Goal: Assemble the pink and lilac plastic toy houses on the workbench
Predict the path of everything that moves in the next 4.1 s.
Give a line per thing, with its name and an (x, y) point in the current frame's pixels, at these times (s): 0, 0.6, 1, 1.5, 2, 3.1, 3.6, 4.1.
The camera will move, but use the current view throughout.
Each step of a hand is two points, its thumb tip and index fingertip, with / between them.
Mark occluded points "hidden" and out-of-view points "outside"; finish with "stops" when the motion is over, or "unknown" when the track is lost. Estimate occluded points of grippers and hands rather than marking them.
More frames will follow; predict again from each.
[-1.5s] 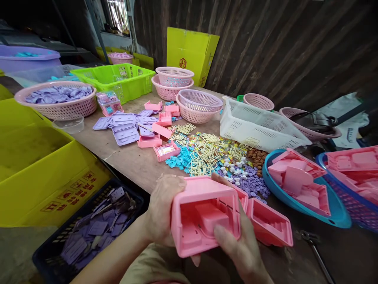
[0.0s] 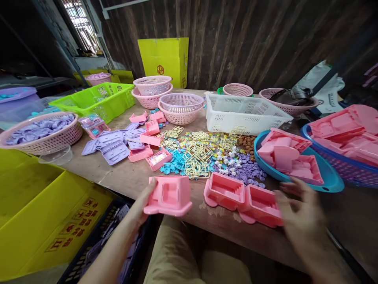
pink plastic toy house shell: (169, 196) (168, 188) (169, 192) (169, 193) (159, 199) (162, 193) (156, 182) (161, 184)
metal ratchet wrench with black handle: (344, 252) (295, 214) (210, 198) (199, 203) (221, 201) (200, 183) (286, 210) (352, 231)
left hand: (157, 176)/(168, 182) (171, 179)/(163, 173) (169, 186)/(163, 168) (169, 186)/(164, 169) (164, 197)/(175, 184) (162, 202)/(149, 169) (150, 181)/(153, 179) unknown
right hand: (278, 192)/(285, 179) (279, 219)/(270, 213) (205, 204)/(195, 182) (198, 209)/(186, 192) (213, 202)/(205, 184) (194, 188)/(186, 172) unknown

